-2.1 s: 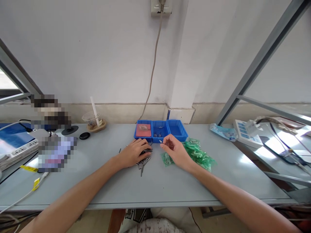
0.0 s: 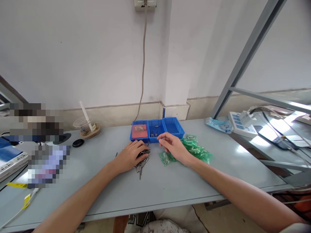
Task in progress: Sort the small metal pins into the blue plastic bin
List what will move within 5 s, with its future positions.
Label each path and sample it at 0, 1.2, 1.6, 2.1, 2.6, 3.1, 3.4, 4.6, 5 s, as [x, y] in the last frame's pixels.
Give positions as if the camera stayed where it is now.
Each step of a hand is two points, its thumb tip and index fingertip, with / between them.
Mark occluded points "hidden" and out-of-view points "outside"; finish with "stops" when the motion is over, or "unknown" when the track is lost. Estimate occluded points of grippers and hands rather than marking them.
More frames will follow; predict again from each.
left hand: [148, 154]/[150, 151] [148, 156]/[149, 153] [148, 155]/[150, 155] [148, 155]/[149, 151] [148, 156]/[149, 153] [148, 156]/[147, 155] [149, 156]/[148, 154] [143, 176]/[138, 147] [143, 172]/[137, 149]
right hand: [160, 139]/[158, 140] [154, 160]/[149, 156] [154, 160]/[150, 157] [154, 160]/[150, 159] [155, 160]/[151, 159] [154, 161]/[150, 162] [155, 156]/[152, 157] [157, 156]/[156, 156] [156, 155]/[155, 157]

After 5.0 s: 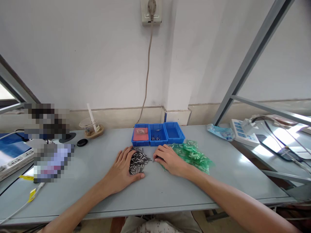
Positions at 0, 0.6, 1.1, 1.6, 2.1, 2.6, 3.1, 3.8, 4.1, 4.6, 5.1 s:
pile of small metal pins: [138, 162] [145, 161] [145, 161] [145, 160] [143, 159] [142, 158] [139, 157] [136, 153] [136, 153] [136, 153] [135, 158]
small silver metal pin: [154, 161] [153, 159] [153, 158] [156, 153] [156, 142] [160, 140] [158, 140] [160, 138] stops
left hand: [143, 175]/[138, 152] [151, 171]/[148, 151] [153, 171]/[150, 151] [150, 165]/[150, 155] [148, 160]/[147, 156] [147, 159]/[145, 156] [148, 158]/[144, 157] [148, 153]/[144, 153] [145, 153]/[141, 154] [142, 150]/[141, 149] [142, 150]/[141, 149]
right hand: [156, 159]/[155, 161] [155, 159]/[154, 162] [156, 158]/[154, 160] [158, 150]/[157, 152] [159, 145]/[157, 144] [161, 141]/[160, 146] [160, 142]/[159, 146] [161, 140]/[160, 144] stops

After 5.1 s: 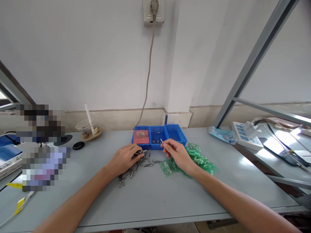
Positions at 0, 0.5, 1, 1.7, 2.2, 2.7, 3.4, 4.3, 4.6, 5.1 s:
pile of small metal pins: [135, 162] [137, 163] [138, 164] [137, 166] [135, 166] [134, 167] [133, 168] [140, 166] stops
small silver metal pin: [162, 141] [161, 141] [160, 144] [158, 146] [159, 143] [159, 143] [158, 145] [156, 146] stops
left hand: [143, 154]/[141, 153] [144, 163]/[147, 152] [148, 168]/[148, 156] [150, 175]/[155, 155] [151, 171]/[160, 162] [153, 174]/[158, 168] [128, 192]/[133, 158] [146, 186]/[144, 156] [148, 182]/[143, 154] [149, 180]/[143, 154]
right hand: [164, 143]/[162, 148] [164, 143]/[163, 147] [163, 146]/[161, 149] [163, 148]/[160, 149] [164, 146]/[160, 146] [164, 146]/[161, 146] [163, 148]/[159, 149] [161, 148]/[157, 150] stops

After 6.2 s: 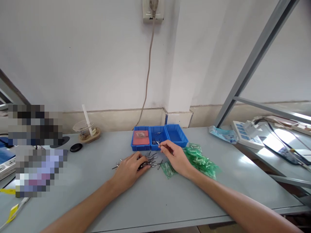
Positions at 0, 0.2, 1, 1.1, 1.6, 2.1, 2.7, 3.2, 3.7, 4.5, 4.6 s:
small silver metal pin: [158, 143] [159, 142] [157, 149] [156, 149] [162, 142] [161, 143] [165, 142] stops
left hand: [149, 165]/[147, 163] [148, 163]/[145, 163] [146, 161]/[145, 160] [146, 162]/[145, 160] [145, 162]/[148, 161] [145, 163]/[147, 161] [144, 161]/[146, 159] [144, 160]/[146, 159] [143, 159]/[146, 159] [132, 159]/[138, 158] [133, 159]/[138, 158]
right hand: [162, 147]/[159, 148] [162, 145]/[159, 148] [162, 150]/[162, 153] [160, 150]/[161, 153] [165, 142]/[165, 150] [163, 146]/[165, 150] [155, 164]/[153, 154] [157, 161]/[157, 163] [158, 160]/[158, 163] [161, 157]/[156, 159] [159, 157]/[156, 159]

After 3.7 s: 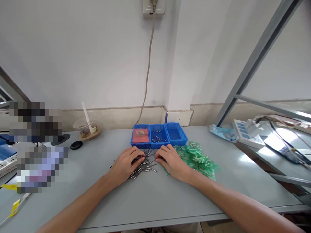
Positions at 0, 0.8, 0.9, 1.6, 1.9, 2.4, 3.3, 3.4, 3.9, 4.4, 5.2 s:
pile of small metal pins: [141, 165] [142, 164] [142, 163] [142, 163] [141, 164] [141, 163] [141, 163] [141, 164] [137, 163] [135, 163] [134, 163]
small silver metal pin: [156, 159] [155, 154] [155, 154] [159, 147] [158, 147] [157, 148] [156, 149] [156, 149] [156, 149] [157, 147] [160, 145]
left hand: [143, 157]/[146, 157] [132, 157]/[138, 156] [132, 157]/[138, 156] [136, 154]/[138, 155] [138, 155]/[138, 156] [145, 165]/[147, 156] [146, 169]/[147, 155] [147, 177]/[148, 156] [148, 170]/[153, 155] [148, 170]/[153, 157] [150, 172]/[157, 161]
right hand: [158, 158]/[158, 161] [160, 155]/[155, 157] [159, 155]/[155, 157] [161, 149]/[159, 154] [163, 149]/[156, 148] [161, 151]/[161, 153] [161, 152]/[161, 154] [161, 151]/[161, 153] [161, 151]/[161, 153] [161, 149]/[161, 152] [161, 147]/[161, 152]

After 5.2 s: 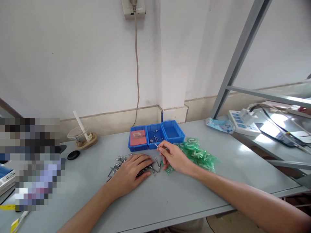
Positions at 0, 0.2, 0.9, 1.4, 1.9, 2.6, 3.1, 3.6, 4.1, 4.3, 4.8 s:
pile of small metal pins: [132, 167] [130, 167] [131, 168] [135, 169] [133, 169] [141, 169] [143, 168] stops
small silver metal pin: [157, 146] [156, 145] [154, 146] [154, 148] [153, 149] [154, 148] [153, 149] [153, 148] [153, 147] [153, 148] [150, 150]
left hand: [150, 173]/[156, 162] [152, 177]/[158, 164] [150, 172]/[150, 168] [147, 172]/[145, 163] [135, 185]/[130, 157] [146, 178]/[143, 159] [150, 177]/[145, 156] [152, 174]/[150, 155] [152, 173]/[150, 159] [152, 174]/[149, 160] [150, 172]/[148, 160]
right hand: [158, 148]/[159, 152] [157, 147]/[159, 152] [155, 149]/[157, 152] [158, 150]/[157, 154] [158, 150]/[157, 154] [158, 150]/[157, 153] [157, 151]/[156, 154] [157, 150]/[156, 153] [157, 149]/[156, 153] [157, 149]/[156, 153] [153, 152]/[153, 156]

